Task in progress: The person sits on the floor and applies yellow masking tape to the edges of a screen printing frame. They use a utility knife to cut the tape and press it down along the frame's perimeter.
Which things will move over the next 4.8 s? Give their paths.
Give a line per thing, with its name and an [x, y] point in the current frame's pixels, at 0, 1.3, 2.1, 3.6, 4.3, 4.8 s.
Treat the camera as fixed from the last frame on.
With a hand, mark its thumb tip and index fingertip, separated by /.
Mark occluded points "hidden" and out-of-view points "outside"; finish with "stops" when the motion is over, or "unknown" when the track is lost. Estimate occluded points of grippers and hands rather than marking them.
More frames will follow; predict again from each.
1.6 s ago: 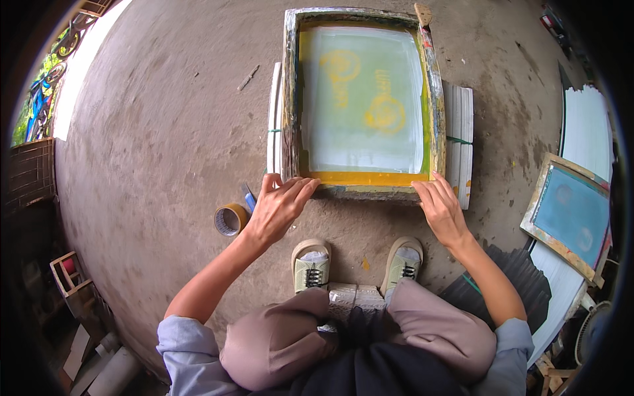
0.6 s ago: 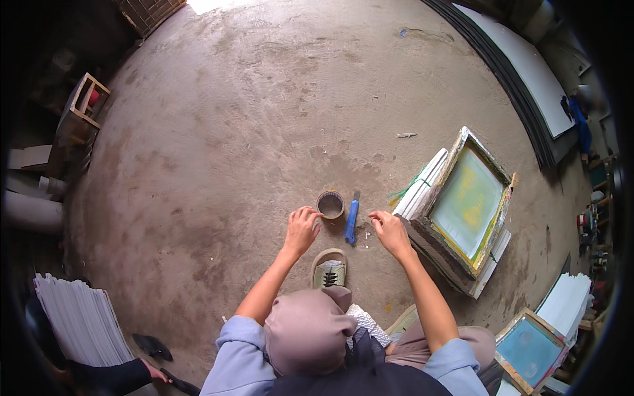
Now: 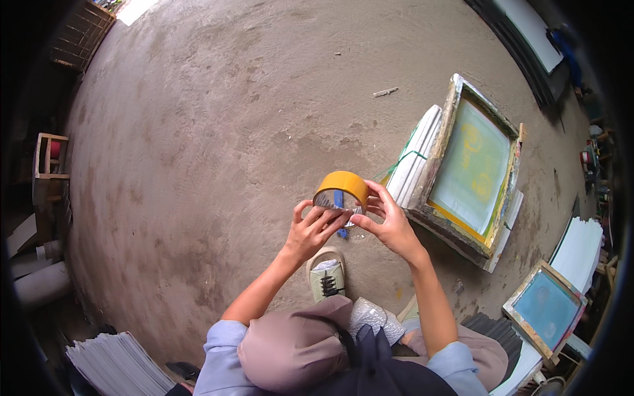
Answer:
roll of yellow tape: [341, 194] [515, 332] [518, 318] [515, 291] [501, 313] [478, 354]
left hand: [334, 226]/[347, 213] [496, 349]/[538, 324] [508, 333]/[541, 314] [493, 325]/[530, 317] [488, 339]/[518, 321] [483, 371]/[500, 331]
right hand: [352, 217]/[364, 182] [505, 355]/[538, 332] [520, 337]/[537, 323] [519, 317]/[528, 318] [513, 322]/[518, 321] [501, 355]/[510, 358]

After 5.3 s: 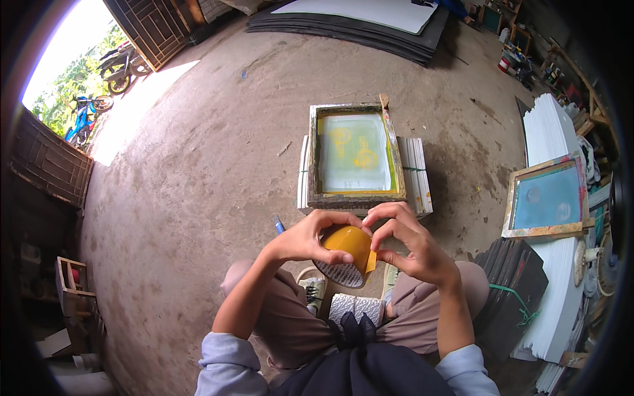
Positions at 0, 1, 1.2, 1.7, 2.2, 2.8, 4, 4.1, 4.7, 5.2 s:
roll of yellow tape: [343, 254] [347, 204] [342, 200] [273, 194] [277, 209] [283, 200] [292, 202] [295, 202] [295, 200] [280, 197]
strip of yellow tape: hidden [377, 183] [381, 180] [350, 182] [343, 212] [347, 203] [353, 203] stops
left hand: [352, 263]/[364, 234] [368, 200]/[355, 206] [356, 200]/[337, 199] [285, 182]/[267, 192] [288, 210]/[271, 212] [295, 202]/[278, 204] [307, 199]/[290, 201] [310, 200]/[291, 201] [311, 200]/[297, 196] [290, 240]/[282, 245]
right hand: [377, 254]/[379, 246] [393, 177]/[398, 175] [399, 170]/[403, 169] [416, 177]/[416, 178] [399, 209]/[399, 213] [402, 201]/[403, 207] [405, 202]/[413, 203] [406, 201]/[415, 202] [336, 209]/[324, 198] [333, 207]/[325, 195]

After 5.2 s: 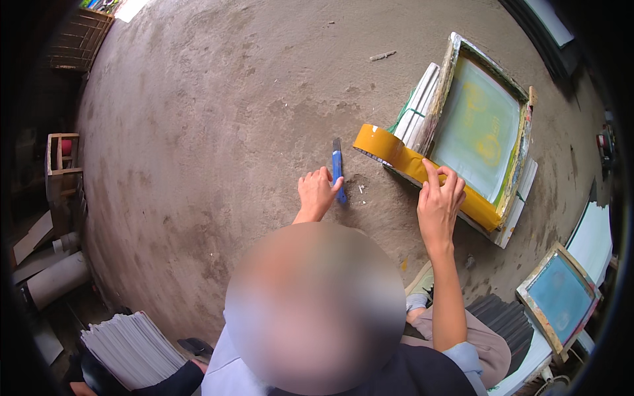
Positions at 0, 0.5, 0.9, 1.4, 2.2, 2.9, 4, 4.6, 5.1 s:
roll of yellow tape: [375, 145] [375, 145] [375, 145] [373, 144] [369, 143] [380, 149] [312, 171] [303, 163] [303, 163]
blue utility knife: [338, 172] [331, 175] [432, 211] [406, 207] [393, 223] [434, 185] [334, 183] stops
left hand: [340, 179]/[326, 180] [338, 181]/[327, 185] [405, 205]/[395, 194] [401, 184]/[414, 159] [396, 182]/[415, 158] [394, 139]/[371, 137] [329, 165]/[326, 157] [416, 158]/[415, 151] [418, 164]/[413, 157]
right hand: [428, 185]/[427, 165] [416, 185]/[415, 170] [435, 192]/[428, 194] [412, 179]/[416, 182] [397, 197]/[398, 201] [415, 176]/[436, 171] [379, 177]/[377, 159] [494, 219]/[497, 209] [488, 216]/[492, 208]

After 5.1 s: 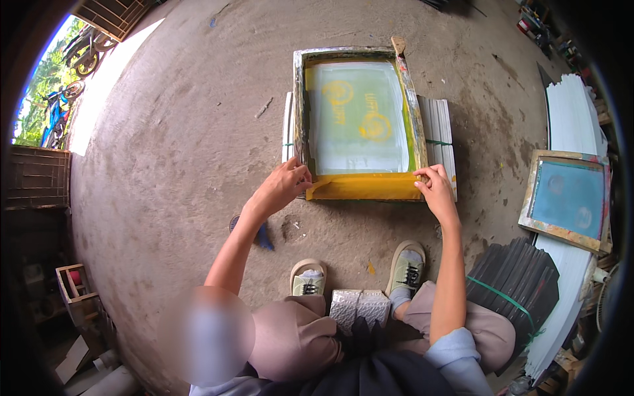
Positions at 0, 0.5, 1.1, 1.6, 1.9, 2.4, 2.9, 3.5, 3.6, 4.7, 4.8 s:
strip of yellow tape: [364, 186] [365, 189] [396, 166] [402, 167] [390, 147] [366, 166] [362, 183] stops
left hand: [310, 184]/[306, 180] [311, 185]/[307, 181] [305, 181]/[296, 176] [261, 163]/[252, 152] [257, 150]/[247, 138] [301, 166]/[294, 165] [309, 172]/[306, 170] [312, 175]/[309, 175] [312, 175]/[309, 175] [312, 180]/[311, 181] [312, 181]/[311, 182]
right hand: [417, 184]/[417, 174] [412, 182]/[416, 175] [467, 159]/[470, 157] [502, 147]/[501, 144] [493, 124]/[490, 127] [429, 153]/[431, 155] [421, 173]/[423, 174] [423, 183]/[425, 182] stops

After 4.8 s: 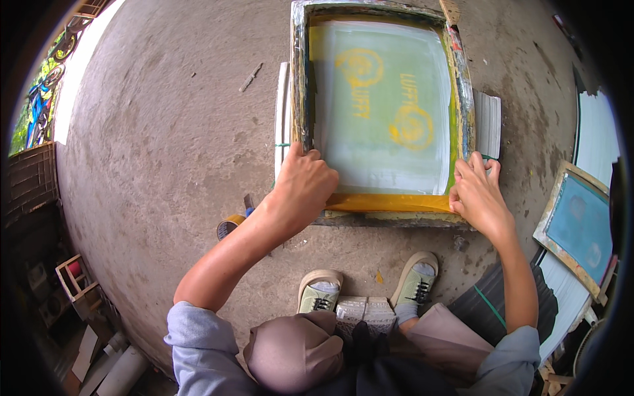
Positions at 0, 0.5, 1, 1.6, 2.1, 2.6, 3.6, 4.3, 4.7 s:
strip of yellow tape: [387, 204] [388, 205] [388, 202] [398, 194] [397, 194] [395, 196] [391, 201] [393, 194] [387, 195]
left hand: [316, 193]/[315, 195] [332, 201]/[338, 167] [311, 215]/[349, 173] [320, 208]/[346, 170] [310, 212]/[310, 182] [314, 203]/[318, 195] [307, 220]/[319, 210] [297, 231]/[321, 210] [298, 229]/[319, 209]
right hand: [457, 205]/[462, 206] [446, 190]/[444, 175] [423, 226]/[418, 180] [460, 214]/[456, 184] [472, 224]/[481, 203] [468, 204]/[469, 199] [463, 212]/[461, 209] [374, 220]/[367, 196] [382, 231]/[382, 204]

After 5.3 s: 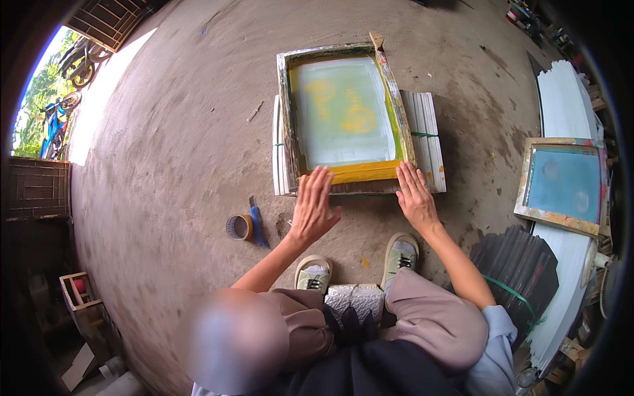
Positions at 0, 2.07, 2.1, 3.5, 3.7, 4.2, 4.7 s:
left hand: [337, 211]/[330, 173] [387, 194]/[392, 169] [378, 200]/[383, 171] [303, 177]/[289, 173] [312, 182]/[295, 165] [321, 214]/[309, 179] [342, 222]/[334, 182]
right hand: [402, 192]/[400, 167] [414, 181]/[417, 174] [414, 181]/[417, 173] [334, 215]/[327, 180] [361, 200]/[353, 176] [394, 193]/[391, 166] [376, 207]/[374, 179]

